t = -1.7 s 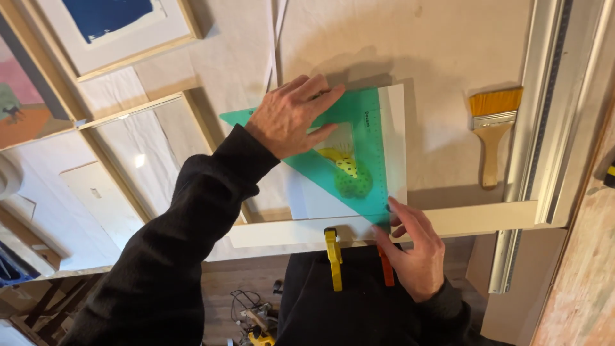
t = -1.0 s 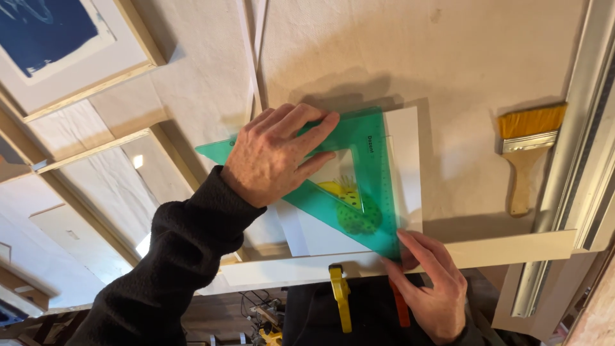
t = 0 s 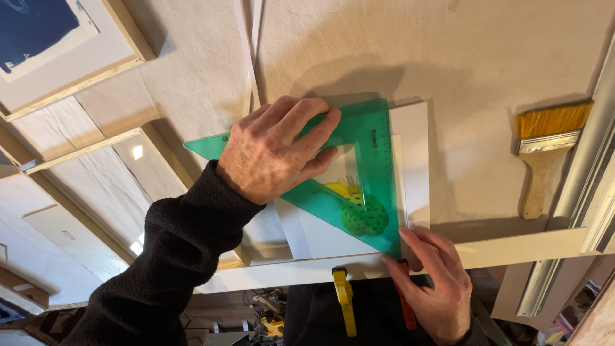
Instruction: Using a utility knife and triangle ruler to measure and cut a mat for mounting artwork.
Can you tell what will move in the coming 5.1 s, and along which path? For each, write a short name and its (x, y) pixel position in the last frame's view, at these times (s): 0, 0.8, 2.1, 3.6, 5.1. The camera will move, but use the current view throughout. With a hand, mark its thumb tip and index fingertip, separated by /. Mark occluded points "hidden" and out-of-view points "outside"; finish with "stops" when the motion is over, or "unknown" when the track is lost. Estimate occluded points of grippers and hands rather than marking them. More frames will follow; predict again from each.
green transparent triangle ruler: (332, 170) (334, 169) (330, 171) (295, 173) (245, 189)
left hand: (327, 138)/(333, 113) (327, 139)/(332, 116) (318, 140)/(319, 119) (286, 146)/(279, 131) (228, 167)/(219, 155)
right hand: (390, 263)/(404, 233) (388, 261)/(402, 232) (383, 263)/(394, 237) (358, 264)/(363, 237) (317, 274)/(312, 246)

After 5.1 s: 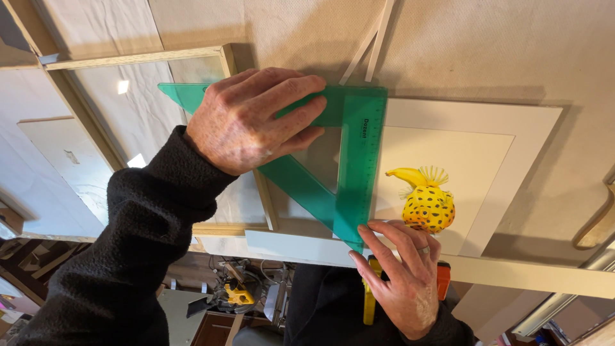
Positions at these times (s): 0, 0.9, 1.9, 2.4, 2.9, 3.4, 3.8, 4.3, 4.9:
green transparent triangle ruler: (312, 149) (311, 146) (418, 203) (415, 187) stops
left hand: (312, 119)/(314, 102) (312, 121)/(314, 99) (366, 208)/(332, 177) (365, 198)/(328, 168) (362, 195)/(326, 165) (364, 194)/(328, 164) stops
right hand: (353, 256)/(361, 226) (353, 255)/(361, 224) (534, 214)/(533, 186) (547, 175)/(542, 154) (550, 174)/(540, 151) (555, 171)/(542, 149) (557, 171)/(543, 150) (550, 169)/(541, 149) (547, 171)/(549, 148)

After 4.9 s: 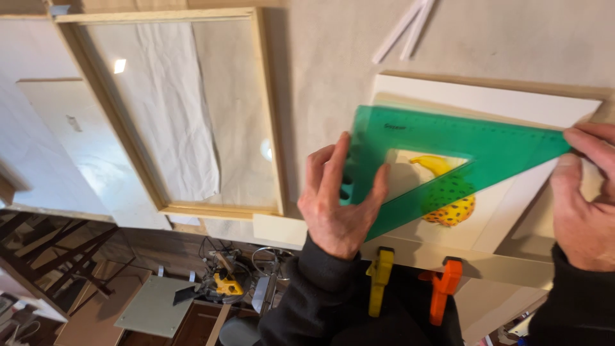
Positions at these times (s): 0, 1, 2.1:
green transparent triangle ruler: (430, 165) (454, 163) (452, 163)
left hand: (381, 169)/(344, 135) (384, 176)/(368, 135) (383, 175)/(365, 134)
right hand: (566, 160)/(572, 135) (581, 148)/outside (574, 144)/outside

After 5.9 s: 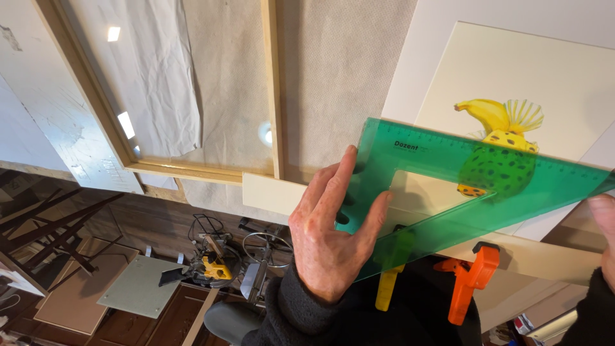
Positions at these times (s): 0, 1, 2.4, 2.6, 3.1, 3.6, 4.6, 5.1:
green transparent triangle ruler: (444, 197) (430, 199) (427, 203) (427, 203) (426, 202) (427, 205) outside (506, 137)
left hand: (384, 201)/(354, 150) (374, 200)/(342, 152) (375, 213)/(348, 160) (374, 213)/(347, 160) (372, 212)/(346, 160) (373, 217)/(348, 163) (598, 239)/outside (357, 164)/(378, 132)
right hand: (596, 201)/(580, 182) (578, 198)/(596, 171) (568, 209)/(609, 186) (567, 208)/(609, 185) (567, 208)/(606, 185) (571, 210)/outside (589, 256)/(605, 211) (550, 197)/(564, 165)

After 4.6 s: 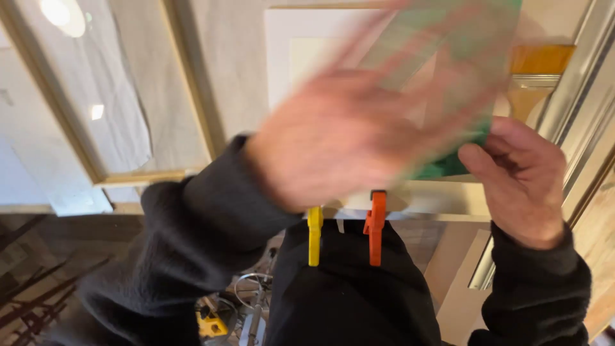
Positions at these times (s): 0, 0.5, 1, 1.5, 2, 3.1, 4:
green transparent triangle ruler: (447, 86) (389, 91) (389, 94) (388, 94) (389, 92) (383, 113) (383, 115)
left hand: (430, 123)/(493, 81) (289, 132)/(295, 101) (281, 130)/(287, 101) (280, 130)/(287, 101) (280, 129)/(287, 100) (282, 153)/(287, 127) (282, 157)/(288, 129)
right hand: (464, 160)/(463, 124) (443, 135)/(442, 108) (435, 130)/(441, 103) (434, 131)/(442, 102) (434, 129)/(442, 101) (431, 158)/(438, 132) (434, 164)/(437, 137)

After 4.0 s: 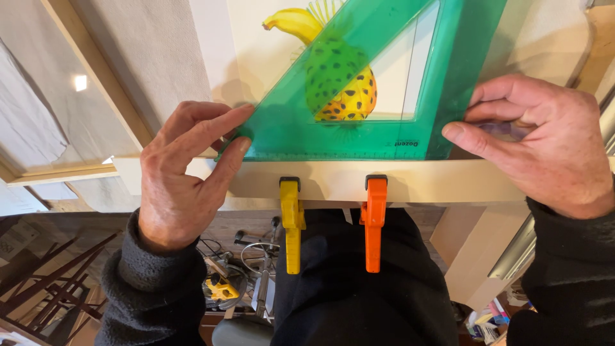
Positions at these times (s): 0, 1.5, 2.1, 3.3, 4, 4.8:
left hand: (248, 149)/(250, 111) (248, 151)/(251, 113) (249, 152)/(251, 115) (250, 154)/(251, 117) (251, 153)/(252, 119) (233, 150)/(234, 121)
right hand: (456, 143)/(460, 106) (455, 143)/(461, 107) (455, 144)/(459, 109) (459, 144)/(461, 110) (458, 146)/(461, 110) (477, 137)/(475, 103)

